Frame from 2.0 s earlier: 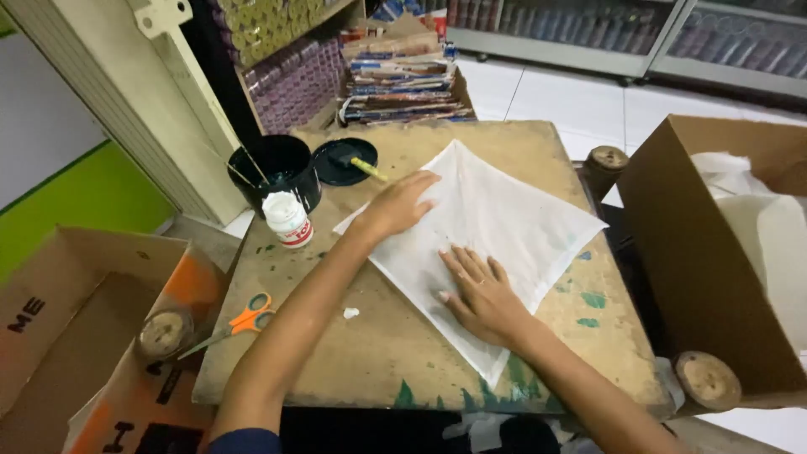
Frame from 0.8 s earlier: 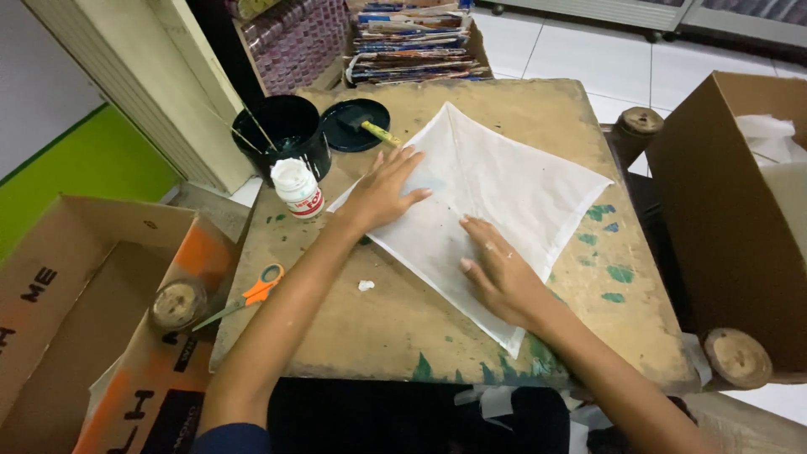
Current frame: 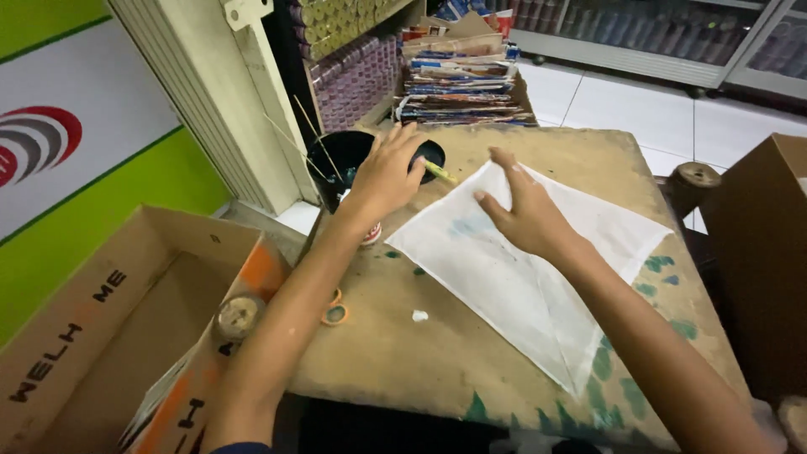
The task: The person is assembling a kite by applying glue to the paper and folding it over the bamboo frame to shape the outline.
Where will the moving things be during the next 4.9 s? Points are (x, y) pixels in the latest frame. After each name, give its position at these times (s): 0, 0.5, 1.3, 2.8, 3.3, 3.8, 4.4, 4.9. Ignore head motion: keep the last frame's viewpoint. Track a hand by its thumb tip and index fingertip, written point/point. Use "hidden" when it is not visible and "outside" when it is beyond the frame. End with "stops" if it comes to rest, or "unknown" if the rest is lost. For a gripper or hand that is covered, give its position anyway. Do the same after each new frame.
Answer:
white paper kite: (527, 261) (527, 261) (527, 261) (527, 261) (527, 261) (527, 261) (534, 276) (554, 284)
foam brush with yellow handle: (430, 166) (425, 166) (409, 142) (431, 162) (444, 160) (596, 139) (604, 157) (584, 166)
left hand: (424, 159)/(426, 135) (398, 137)/(400, 126) (371, 132)/(372, 123) (369, 135)/(366, 126) (380, 145)/(375, 137) (482, 198)/(473, 179) (531, 288)/(522, 247) (496, 259)/(487, 227)
right hand: (479, 198)/(492, 150) (449, 195)/(442, 158) (441, 152)/(417, 112) (471, 160)/(444, 115) (478, 162)/(457, 119) (629, 170)/(650, 149) (651, 189)/(660, 172) (623, 188)/(651, 159)

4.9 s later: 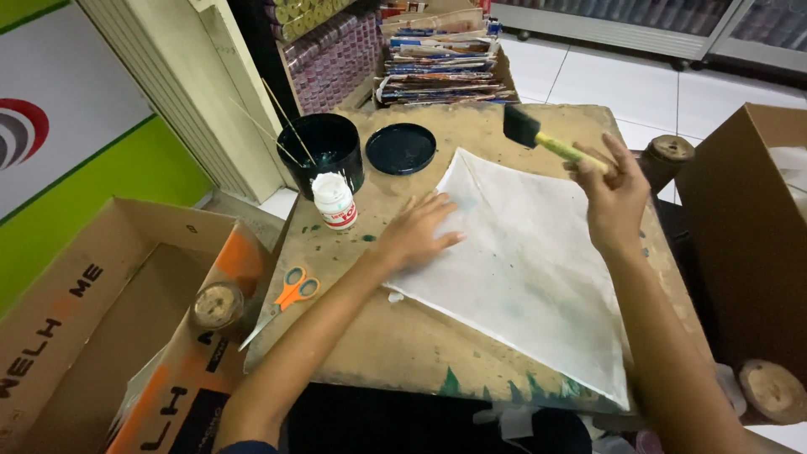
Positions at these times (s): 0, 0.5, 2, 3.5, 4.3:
foam brush with yellow handle: (545, 140) (481, 151) (461, 165) (478, 192) (503, 226)
left hand: (462, 237)/(455, 205) (451, 223)/(447, 196) (455, 220)/(443, 184) stops
right hand: (583, 161)/(609, 131) (498, 165)/(493, 142) (480, 176)/(461, 140) (507, 204)/(483, 166) (530, 240)/(509, 204)

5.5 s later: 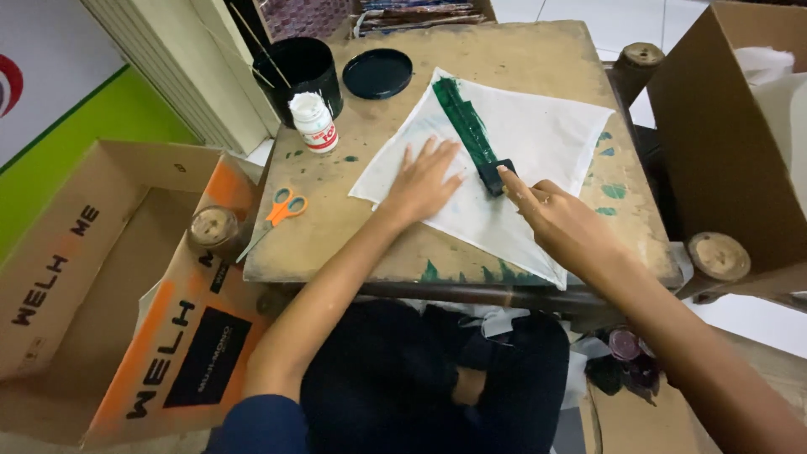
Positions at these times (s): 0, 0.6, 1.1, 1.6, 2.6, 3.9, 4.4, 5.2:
foam brush with yellow handle: (504, 184) (511, 201) (542, 249) (551, 288) (574, 215) (518, 143) (511, 148) (514, 170)
right hand: (536, 211)/(507, 170) (542, 228)/(513, 192) (576, 287)/(542, 244) (582, 336)/(553, 285) (617, 227)/(650, 170) (508, 138)/(546, 81) (502, 149)/(523, 96) (510, 172)/(530, 121)

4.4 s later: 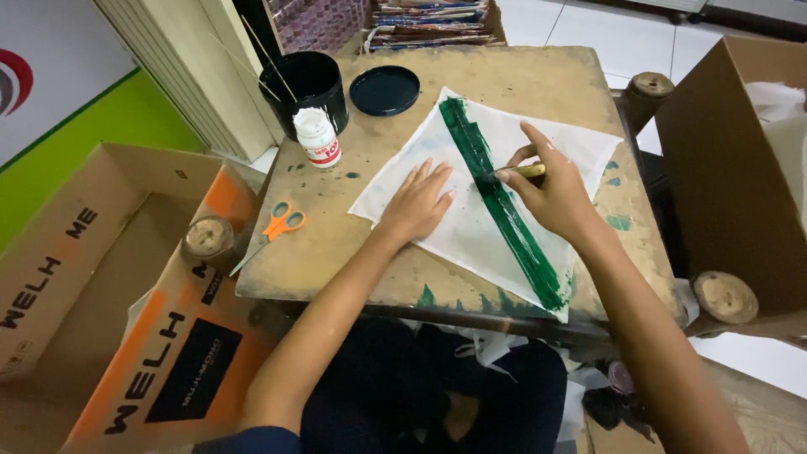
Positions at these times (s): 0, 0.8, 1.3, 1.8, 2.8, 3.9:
foam brush with yellow handle: (512, 174) (514, 194) (527, 221) (537, 265) (565, 207) (397, 76)
left hand: (451, 193)/(450, 169) (452, 197)/(450, 169) (450, 193)/(446, 166) (444, 191)/(438, 163) (442, 166)/(441, 142) (351, 70)/(353, 67)
right hand: (503, 175)/(526, 123) (511, 199)/(532, 148) (525, 234)/(539, 182) (535, 290)/(546, 230) (582, 234)/(619, 169) (373, 82)/(381, 28)

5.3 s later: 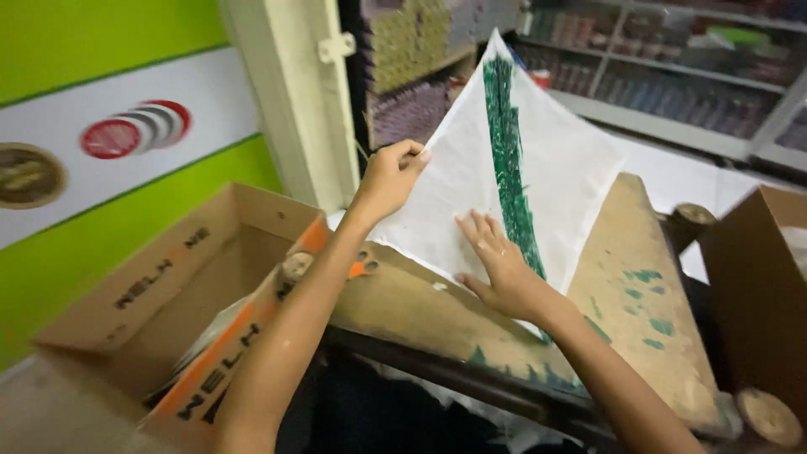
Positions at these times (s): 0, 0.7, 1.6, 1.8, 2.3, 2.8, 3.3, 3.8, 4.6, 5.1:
white paper kite: (504, 189) (181, 138) (147, 254) (169, 253) (170, 244) (198, 268) hidden hidden hidden hidden
left hand: (427, 158)/(431, 158) (79, 210)/(82, 180) (147, 301)/(118, 229) (147, 344)/(153, 269) (134, 278)/(155, 231) (173, 237)/(179, 208) (230, 190)/(231, 191) (439, 188)/(426, 200) outside outside
right hand: (459, 277)/(457, 215) (196, 194)/(247, 138) (181, 232)/(229, 191) (171, 242)/(223, 194) (205, 233)/(233, 186) (232, 204)/(254, 174) (293, 180)/(308, 147) (494, 188)/(521, 151) outside outside

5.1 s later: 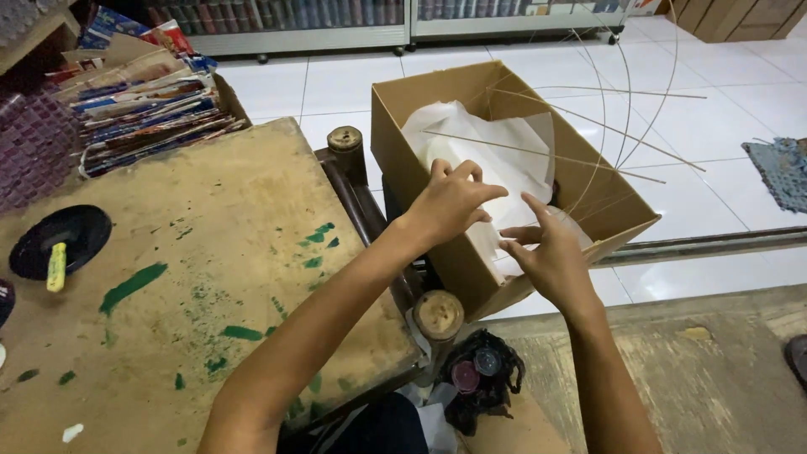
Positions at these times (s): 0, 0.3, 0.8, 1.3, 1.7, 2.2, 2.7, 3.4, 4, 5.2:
thin white paper sheet: (507, 170) (507, 170) (508, 185) (511, 189) (509, 193) (503, 188) (499, 182) (423, 140) (399, 124) (214, 177)
left hand: (483, 215)/(499, 194) (486, 210)/(509, 189) (489, 198)/(510, 166) (503, 198)/(527, 169) (496, 181)/(513, 150) (480, 160)/(490, 123) (463, 141)/(464, 116) (310, 59)/(294, 33) (200, 49)/(167, 22) outside
right hand: (504, 249)/(526, 193) (511, 243)/(532, 189) (517, 226)/(546, 175) (518, 218)/(553, 160) (515, 208)/(556, 157) (494, 192)/(549, 147) (486, 202)/(533, 153) (415, 213)/(453, 148) (443, 186)/(477, 129) (224, 120)/(179, 63)

